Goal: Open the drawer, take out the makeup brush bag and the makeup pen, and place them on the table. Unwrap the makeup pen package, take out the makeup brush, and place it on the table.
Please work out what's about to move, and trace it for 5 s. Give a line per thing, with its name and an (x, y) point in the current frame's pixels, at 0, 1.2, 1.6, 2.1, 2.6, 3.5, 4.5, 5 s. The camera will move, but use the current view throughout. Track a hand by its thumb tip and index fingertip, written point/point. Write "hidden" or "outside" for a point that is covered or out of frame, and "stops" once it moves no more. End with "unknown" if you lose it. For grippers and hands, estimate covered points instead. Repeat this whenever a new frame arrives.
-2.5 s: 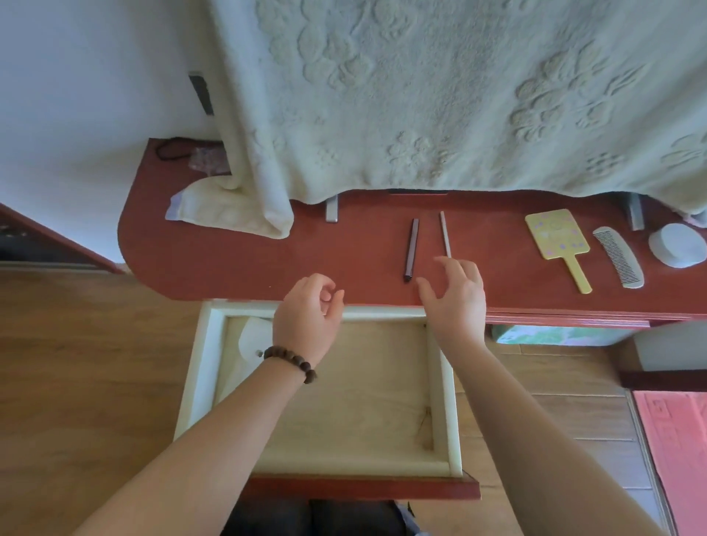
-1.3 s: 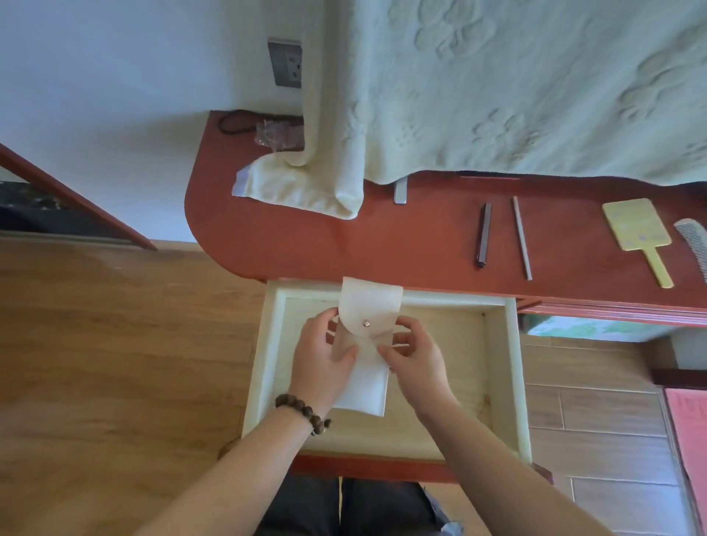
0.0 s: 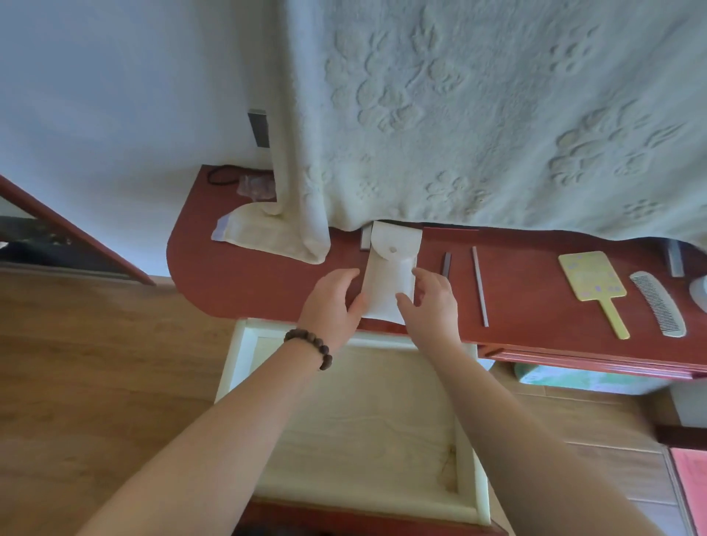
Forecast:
red wooden drawer with pale interior: (359, 431) (359, 431) (346, 415) (350, 376) (354, 351) (344, 341) hidden hidden
left hand: (364, 292)/(356, 267) outside/(172, 522) (292, 497)/(197, 488) (302, 413)/(219, 406) (310, 351)/(237, 345) (328, 358)/(313, 341) (466, 280)/(446, 258) (502, 280)/(473, 270)
right hand: (403, 292)/(414, 268) outside (381, 503)/(470, 518) (387, 424)/(464, 432) (396, 360)/(458, 372) (423, 361)/(443, 357) (505, 287)/(503, 279) (511, 275)/(508, 266)

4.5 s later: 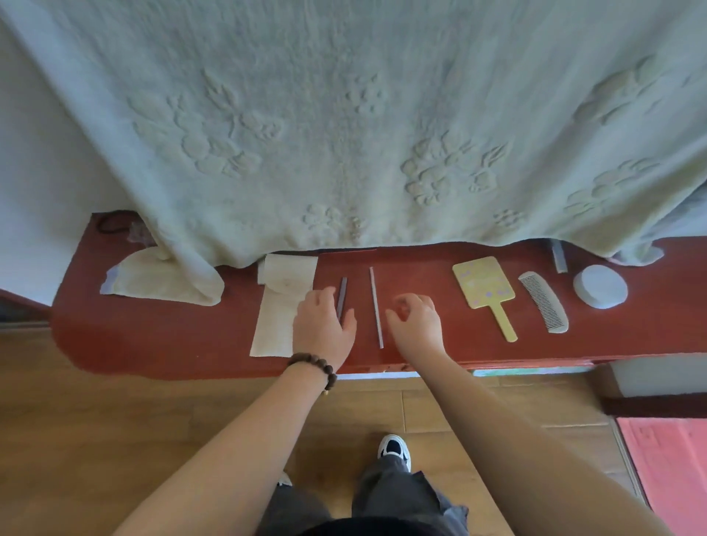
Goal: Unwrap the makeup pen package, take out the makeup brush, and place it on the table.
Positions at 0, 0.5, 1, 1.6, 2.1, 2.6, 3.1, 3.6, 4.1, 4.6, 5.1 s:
thin silver makeup pen: (377, 307) (377, 307) (383, 309) (380, 329) (376, 321) (377, 302) (377, 300) (367, 319) stops
small silver pen cap: hidden hidden hidden (381, 279) (405, 275) (398, 307) stops
dark makeup pen: (341, 301) (341, 301) (341, 301) (341, 301) (341, 301) (341, 301) (341, 301) (342, 299) (361, 312) (342, 318) (332, 315)
small dark pen cap: hidden hidden hidden hidden hidden hidden hidden hidden hidden (346, 291) (366, 296)
left hand: (351, 307)/(333, 287) (392, 301)/(367, 293) (381, 310)/(378, 312) (386, 325)/(384, 327) (380, 320)/(372, 315) (381, 305)/(372, 303) (382, 302)/(370, 297) (346, 307)/(330, 300) (358, 313)/(361, 302) (346, 312)/(343, 314) (339, 309)/(331, 316)
right hand: (392, 308)/(394, 299) (401, 294)/(401, 284) (408, 282)/(413, 272) (379, 283)/(375, 288) (402, 268)/(403, 265) (395, 299)/(399, 298) (392, 301)/(401, 298) (391, 299)/(395, 297) (369, 274)/(368, 267) (350, 282)/(346, 285) (366, 285)/(364, 284)

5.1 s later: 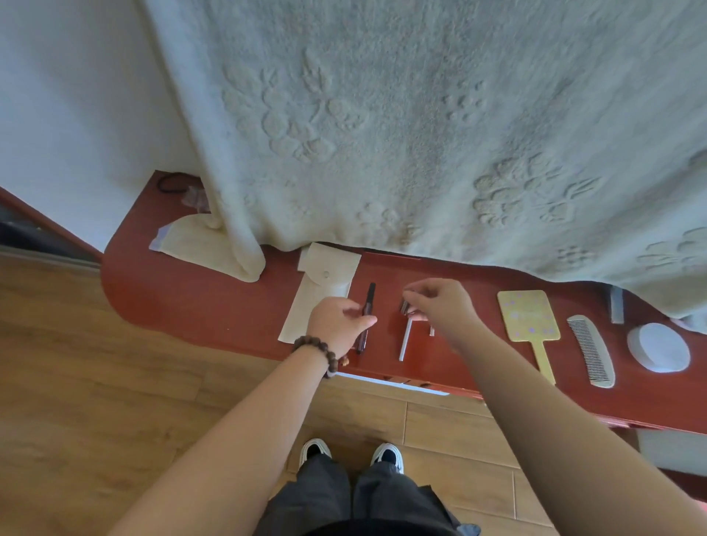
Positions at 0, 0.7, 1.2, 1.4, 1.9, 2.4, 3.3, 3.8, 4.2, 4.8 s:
white makeup brush pouch: (318, 291) (318, 291) (318, 291) (318, 291) (323, 302) (320, 316) (346, 330) (308, 325) (307, 326) (259, 363)
dark makeup pen: (366, 317) (382, 295) (380, 304) (379, 328) stops
wider makeup brush in clear sleeve: hidden hidden hidden hidden hidden hidden hidden hidden (289, 305) (323, 297)
left hand: (375, 314)/(365, 319) (384, 302)/(374, 302) (382, 299)/(370, 288) (344, 294)/(335, 277) (318, 310)/(302, 295) (333, 318)/(320, 281) (341, 345)/(337, 305) (314, 334)/(303, 298) (315, 331)/(304, 301) (264, 361)/(252, 343)
right hand: (407, 295)/(405, 293) (392, 296)/(397, 293) (396, 291)/(399, 284) (388, 289)/(390, 277) (345, 300)/(350, 274) (328, 318)/(325, 258) (393, 188)/(393, 210) (345, 235)/(349, 205) (327, 269)/(344, 270) (378, 221)/(375, 222)

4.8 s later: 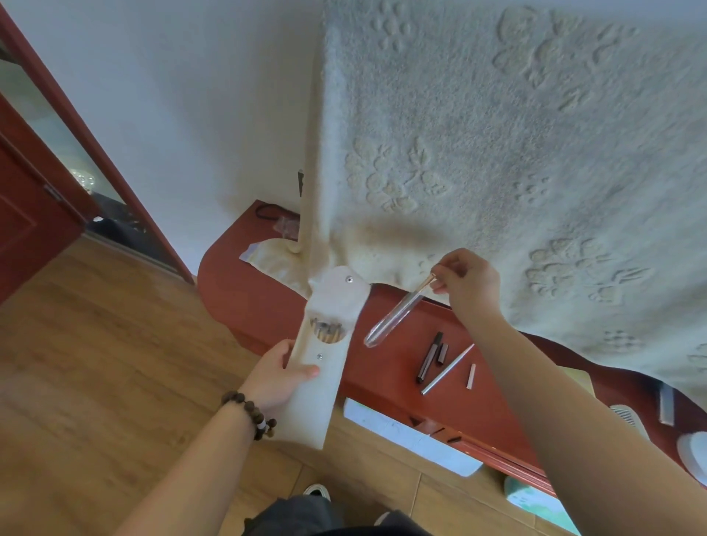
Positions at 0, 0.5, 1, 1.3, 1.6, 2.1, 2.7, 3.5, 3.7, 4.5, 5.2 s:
white makeup brush pouch: (317, 367) (323, 357) (340, 346) (350, 346) (347, 349) (340, 356) (293, 359) (323, 360) (332, 358) (365, 325) (386, 317)
wider makeup brush in clear sleeve: (400, 312) (400, 347) stops
slim makeup brush in clear sleeve: hidden hidden hidden hidden (362, 310) (368, 305) (371, 327) (396, 354) stops
left hand: (321, 367)/(313, 350) (325, 361)/(313, 345) (342, 350)/(332, 334) (356, 351)/(346, 333) (351, 352)/(345, 330) (343, 357)/(336, 339) (294, 362)/(286, 347) (322, 363)/(314, 349) (333, 361)/(324, 348) (366, 308)/(369, 300) (388, 285)/(391, 286)
right hand: (441, 270)/(438, 270) (415, 312)/(414, 313) (372, 297)/(378, 279) (355, 311)/(363, 302) (357, 306)/(362, 304) (387, 270)/(389, 272) (397, 286)/(396, 287) (410, 312)/(407, 313) (407, 310)/(414, 303) (397, 257)/(387, 255) (402, 275)/(392, 268)

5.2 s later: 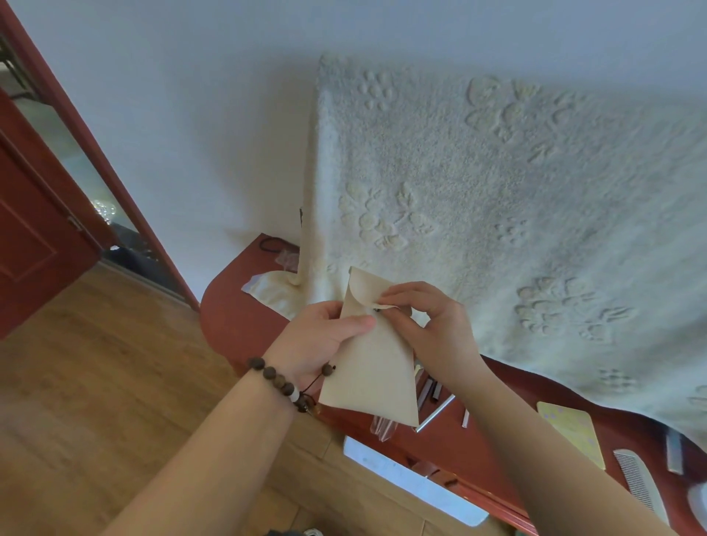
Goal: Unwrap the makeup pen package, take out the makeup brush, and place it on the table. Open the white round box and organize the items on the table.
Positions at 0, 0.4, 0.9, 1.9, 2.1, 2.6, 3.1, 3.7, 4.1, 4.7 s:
white makeup brush pouch: (372, 351) (367, 356) (357, 379) (366, 371) (361, 370) stops
white round box base: (699, 503) (699, 503) (699, 503) (699, 503) (699, 503) (699, 503) (699, 503) outside outside outside
left hand: (373, 321)/(378, 321) (368, 331)/(369, 324) (360, 363)/(359, 355) (372, 357)/(360, 338) (403, 371)/(394, 342) (526, 451)/(519, 411) (677, 529)/(651, 483) (698, 532)/(667, 480) outside outside
right hand: (388, 310)/(378, 304) (383, 329)/(368, 316) (398, 365)/(384, 334) (464, 413)/(462, 385) (483, 426)/(483, 398) outside/(600, 514) outside outside outside outside

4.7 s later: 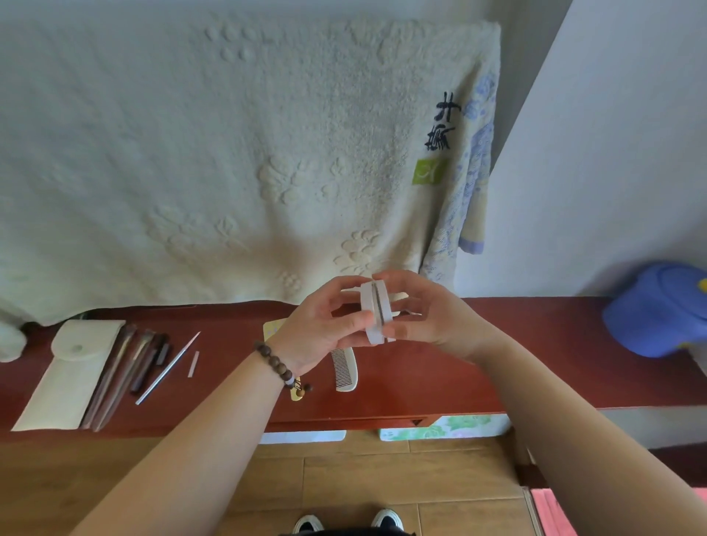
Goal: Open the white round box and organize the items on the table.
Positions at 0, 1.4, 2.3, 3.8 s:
white round box base: (371, 314) (389, 356) stops
left hand: (376, 318)/(374, 290) (385, 376)/(364, 329) (358, 375)/(336, 340) (250, 424)/(215, 402)
right hand: (380, 329)/(372, 280) (402, 307)/(397, 306) (374, 382)/(395, 343) (316, 394)/(322, 364)

